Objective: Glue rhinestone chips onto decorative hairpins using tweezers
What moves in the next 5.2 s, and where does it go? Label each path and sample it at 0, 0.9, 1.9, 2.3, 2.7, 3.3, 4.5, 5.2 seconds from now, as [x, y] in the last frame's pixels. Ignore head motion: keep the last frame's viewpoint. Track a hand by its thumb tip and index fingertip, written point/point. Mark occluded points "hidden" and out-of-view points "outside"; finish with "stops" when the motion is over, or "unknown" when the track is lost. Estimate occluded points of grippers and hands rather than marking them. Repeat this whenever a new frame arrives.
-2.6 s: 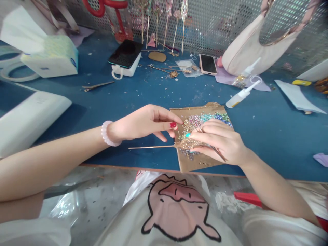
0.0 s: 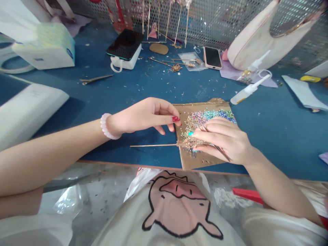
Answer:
gold hairpin with filigree head: [175, 145] [175, 145] [175, 145] [175, 145] [175, 140] [177, 116] stops
metal tweezers: [216, 146] [216, 146] [216, 146] [216, 146] [216, 144] [232, 113] [214, 125] [212, 120]
left hand: [178, 120]/[179, 122] [164, 116]/[166, 113] [167, 118]/[188, 122] [179, 124]/[178, 129] [182, 123]/[172, 139] [174, 120]/[181, 123] [175, 120]/[183, 118] [174, 120]/[182, 120]
right hand: [197, 147]/[192, 137] [197, 147]/[193, 137] [197, 147]/[193, 136] [197, 148]/[192, 137] [196, 144]/[193, 133] [253, 120]/[223, 97] [198, 131]/[195, 128] [200, 125]/[198, 123]

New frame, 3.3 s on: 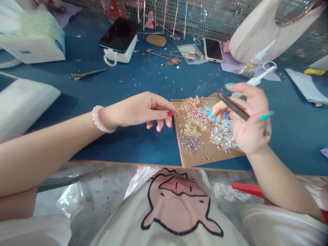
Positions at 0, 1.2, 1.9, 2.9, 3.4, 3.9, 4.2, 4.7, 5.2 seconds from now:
metal tweezers: [235, 108] [215, 121] [213, 116] [217, 115] [219, 116] [223, 117] stops
right hand: [259, 115]/[225, 90] [199, 128]/[195, 124] [200, 121]/[198, 119] [206, 120]/[205, 119] [208, 122]/[207, 121] [212, 122]/[211, 122] stops

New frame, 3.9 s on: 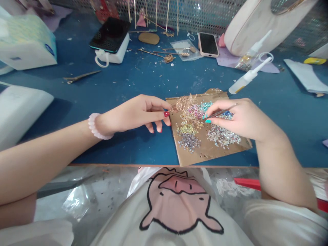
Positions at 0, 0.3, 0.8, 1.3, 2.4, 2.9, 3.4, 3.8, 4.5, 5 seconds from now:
metal tweezers: [219, 113] [219, 113] [220, 113] [220, 113] [217, 112] [212, 109] [211, 107] [211, 107] [210, 109] [209, 110]
right hand: [208, 119]/[207, 119] [208, 120]/[207, 120] [209, 118]/[209, 120] [208, 119]/[207, 119] [207, 117]/[206, 117] [200, 114]/[200, 112] [200, 113]/[200, 111] [200, 113]/[200, 111] [199, 113]/[198, 112] [199, 115]/[197, 114]

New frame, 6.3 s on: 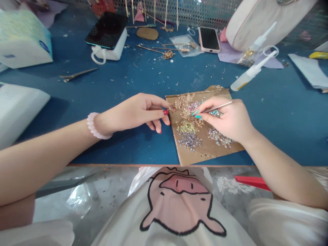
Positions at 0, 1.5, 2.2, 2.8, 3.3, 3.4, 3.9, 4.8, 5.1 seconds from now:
gold hairpin with filigree head: [171, 109] [171, 111] [171, 111] [171, 113] [172, 112] [172, 112] [169, 106] [162, 102] [161, 103]
metal tweezers: [211, 109] [201, 137] [201, 137] [200, 135] [199, 132] [199, 132] [219, 104] [204, 99] [206, 99]
left hand: [167, 113]/[173, 113] [168, 116]/[174, 114] [167, 117]/[174, 115] [167, 118]/[175, 116] [168, 117]/[175, 116] [168, 117]/[175, 116] [166, 110]/[173, 109] [160, 107]/[169, 103] [159, 107]/[167, 104]
right hand: [198, 114]/[198, 114] [190, 137]/[190, 140] [189, 140]/[189, 141] [189, 140]/[188, 139] [187, 136]/[186, 137] [187, 135]/[186, 136] [202, 112]/[201, 111] [192, 105]/[191, 105] [194, 107]/[193, 105]

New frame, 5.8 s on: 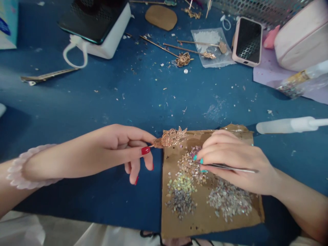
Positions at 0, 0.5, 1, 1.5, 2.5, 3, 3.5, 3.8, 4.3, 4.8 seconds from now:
metal tweezers: [227, 167] [230, 174] [230, 173] [229, 169] [235, 172] [233, 178] [241, 169] [236, 177] stops
left hand: [150, 152]/[162, 148] [150, 153]/[166, 142] [149, 153]/[165, 145] [146, 152]/[166, 143] [146, 152]/[165, 147] [145, 154]/[163, 150] [147, 154]/[163, 148] stops
right hand: [205, 167]/[201, 166] [207, 172]/[203, 172] [207, 171]/[204, 171] [205, 166]/[203, 166] [208, 166]/[204, 167] [209, 167]/[203, 171] [214, 163]/[209, 161] [214, 169]/[205, 170] [212, 169]/[206, 171] [208, 169]/[204, 168]

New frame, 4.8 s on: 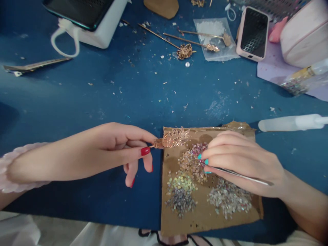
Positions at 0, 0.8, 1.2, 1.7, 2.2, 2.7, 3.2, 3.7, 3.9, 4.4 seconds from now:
metal tweezers: [238, 175] [240, 178] [240, 186] [242, 192] [245, 193] [245, 196] [241, 182] [239, 180] stops
right hand: [210, 168]/[206, 167] [211, 173]/[208, 171] [212, 177]/[208, 177] [217, 177]/[209, 180] [215, 181]/[211, 179] [216, 180]/[210, 180] [218, 169]/[209, 170] [216, 170]/[208, 171] [215, 170]/[208, 171] [212, 169]/[206, 170]

